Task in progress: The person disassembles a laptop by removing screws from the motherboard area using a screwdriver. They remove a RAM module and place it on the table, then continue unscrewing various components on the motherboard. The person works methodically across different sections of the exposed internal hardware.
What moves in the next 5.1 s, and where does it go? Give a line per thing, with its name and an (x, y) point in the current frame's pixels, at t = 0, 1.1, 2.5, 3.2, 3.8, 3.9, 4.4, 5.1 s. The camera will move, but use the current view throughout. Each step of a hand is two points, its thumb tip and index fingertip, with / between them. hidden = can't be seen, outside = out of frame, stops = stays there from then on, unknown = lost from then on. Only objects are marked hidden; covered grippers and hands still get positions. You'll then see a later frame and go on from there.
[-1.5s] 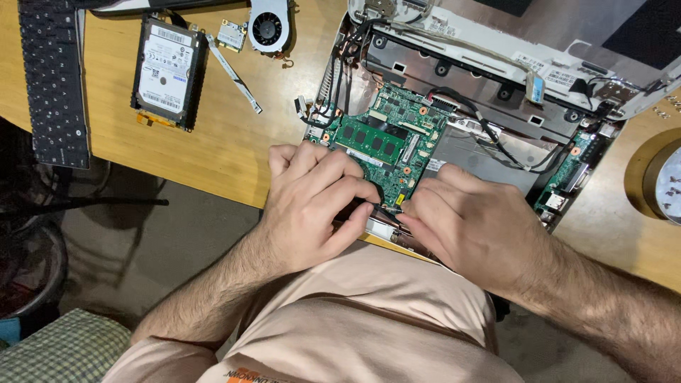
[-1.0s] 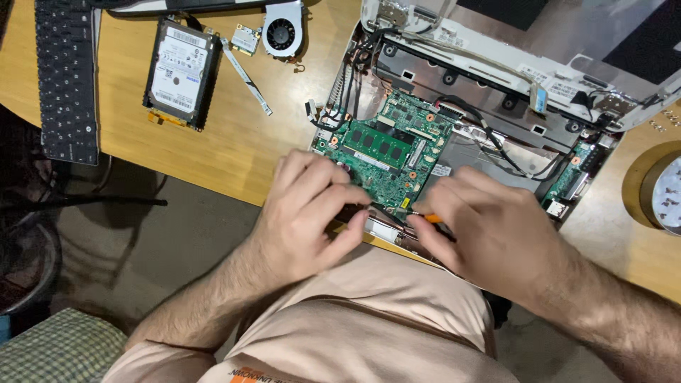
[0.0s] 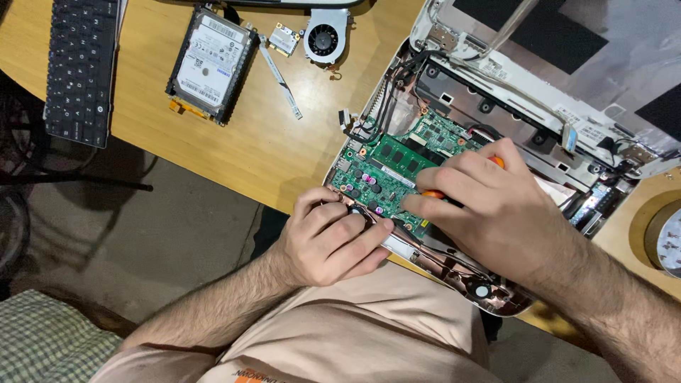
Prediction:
orange-red screwdriver: (436, 194) (449, 190) (577, 308) (564, 299) (554, 293) (554, 292) (556, 290) (547, 287)
thin cable with white connectors: (421, 244) (426, 245) (458, 257) (459, 252) (465, 253) (465, 253) (463, 253) (457, 251)
left hand: (389, 249)/(387, 224) (400, 256)/(392, 216) (414, 256)/(410, 242) (496, 268)/(523, 259) (513, 270)/(525, 260) (515, 270)/(524, 261) (512, 267)/(527, 262) (510, 266)/(523, 262)
right hand: (435, 185)/(410, 202) (421, 191)/(407, 200) (560, 309)/(572, 293) (559, 300)/(564, 297) (554, 294)/(559, 289) (554, 293)/(559, 291) (553, 294)/(558, 291) (548, 288)/(552, 286)

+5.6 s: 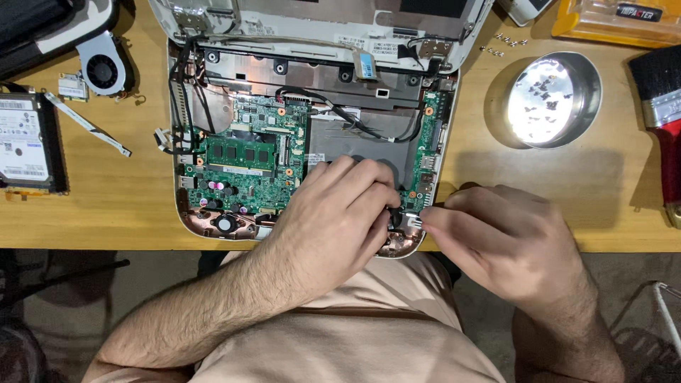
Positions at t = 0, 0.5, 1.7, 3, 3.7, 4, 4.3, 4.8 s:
orange-red screwdriver: (426, 217) (442, 226) (422, 219) (457, 239) (446, 255) (440, 254) stops
left hand: (388, 214)/(391, 202) (391, 210)/(393, 205) (401, 203)/(392, 212) (388, 225)/(406, 202) (386, 220)/(392, 204) (388, 229)/(396, 202) (384, 222)/(398, 203) (389, 217)/(399, 205)
right hand: (430, 215)/(437, 221) (420, 218)/(430, 218) (417, 218)/(448, 234) (438, 234)/(441, 225) (422, 238)/(435, 237) (421, 235)/(431, 242) stops

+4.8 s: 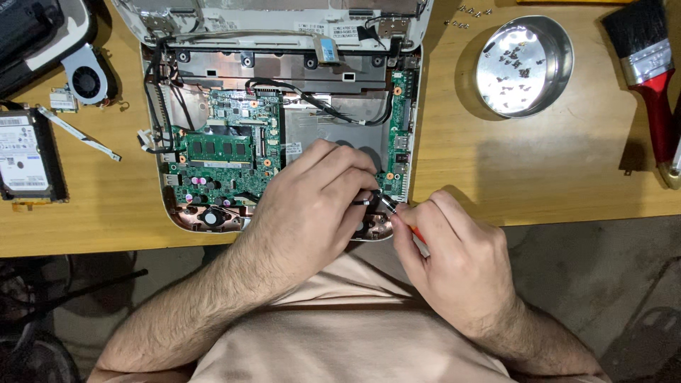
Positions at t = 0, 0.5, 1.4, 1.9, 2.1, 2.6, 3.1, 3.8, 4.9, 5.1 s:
orange-red screwdriver: (417, 232) (417, 232) (421, 235) (423, 234) (421, 235) (412, 225) (403, 215) (401, 215) (418, 231) (420, 233)
left hand: (366, 198)/(373, 185) (374, 192)/(375, 185) (373, 193)/(374, 185) (375, 194)/(373, 188) (375, 193)/(371, 189) (382, 198)/(377, 185) (362, 194)/(370, 184) (368, 197)/(370, 190) stops
right hand: (399, 214)/(410, 226) (400, 212)/(413, 227) (403, 216)/(414, 226) (405, 215)/(416, 227) (404, 214)/(415, 227) (413, 212)/(423, 236) (402, 212)/(420, 233) (403, 210)/(420, 232) (403, 211)/(416, 226) (404, 213)/(414, 226)

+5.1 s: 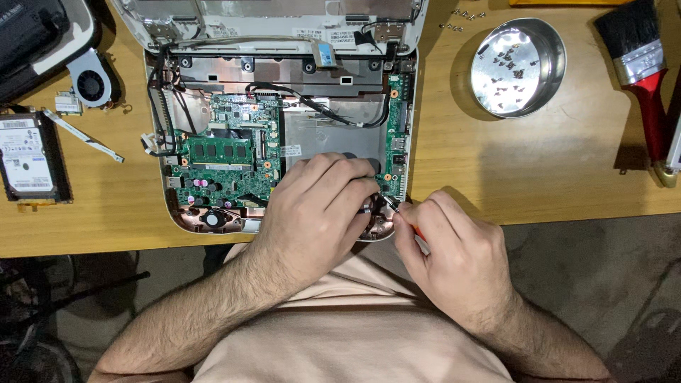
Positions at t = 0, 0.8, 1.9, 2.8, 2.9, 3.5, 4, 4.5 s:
orange-red screwdriver: (417, 231) (415, 231) (390, 214) (388, 219) (375, 223) (322, 173) (312, 202) (340, 210)
thin cable with white connectors: (309, 210) (306, 206) (303, 189) (301, 207) (291, 207) (227, 185) (97, 193) outside
left hand: (367, 198)/(376, 185) (365, 193)/(364, 193) (298, 201)/(313, 188) (208, 211)/(255, 178) (207, 212)/(231, 187) (131, 233)/(138, 207) (53, 224)/(59, 212) outside
right hand: (402, 211)/(412, 225) (399, 213)/(410, 226) (341, 217)/(340, 199) (349, 225)/(344, 215) (342, 225)/(337, 218) (292, 176)/(283, 158) (274, 203)/(277, 177) (316, 215)/(306, 196)

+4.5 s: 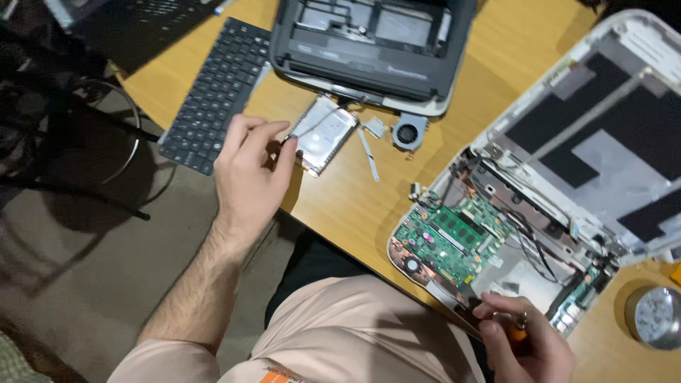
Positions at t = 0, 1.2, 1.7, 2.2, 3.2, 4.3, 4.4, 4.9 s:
orange-red screwdriver: (518, 330) (553, 276) (542, 245) (536, 234) (538, 235) (507, 240) stops
left hand: (289, 138)/(286, 127) (438, 219)/(426, 208) (423, 211)/(442, 211) (424, 208)/(441, 212) (440, 216)/(452, 209) (444, 212)/(440, 214) stops
right hand: (487, 318)/(486, 298) (523, 287)/(545, 249) (515, 250)/(537, 233) (508, 241)/(530, 230) (512, 240)/(532, 229) (479, 245)/(477, 254) stops

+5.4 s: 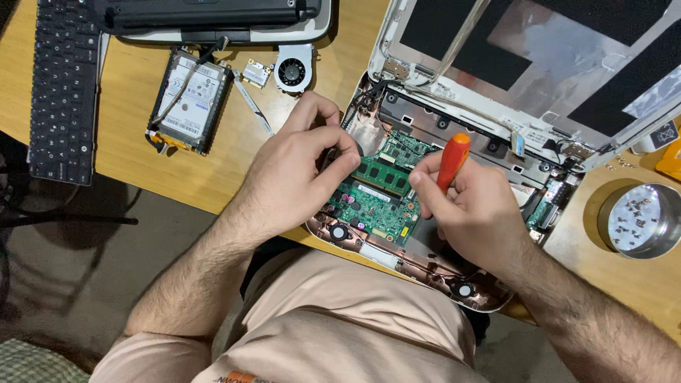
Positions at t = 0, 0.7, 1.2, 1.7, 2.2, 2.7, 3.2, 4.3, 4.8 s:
orange-red screwdriver: (451, 166) (463, 164) (466, 206) (479, 208) (472, 205) (483, 197) (468, 294) (459, 252) (452, 258)
green RAM module: (382, 176) (387, 185) (382, 189) (388, 190) (390, 193) (399, 194) (383, 239) (193, 104) (193, 105)
left hand: (356, 156)/(349, 163) (370, 192)/(373, 156) (366, 203)/(361, 165) (366, 207)/(363, 164) (365, 189)/(359, 183) (370, 192)/(361, 203) (364, 221)/(359, 235) (174, 114)/(178, 129) (227, 143)/(220, 154)
right hand: (417, 178)/(421, 199) (421, 179)/(425, 196) (405, 210)/(413, 180) (412, 208)/(416, 174) (412, 213)/(422, 211) (422, 204)/(433, 209) (436, 236)/(410, 220) (415, 205)/(413, 206) (408, 215)/(412, 216)

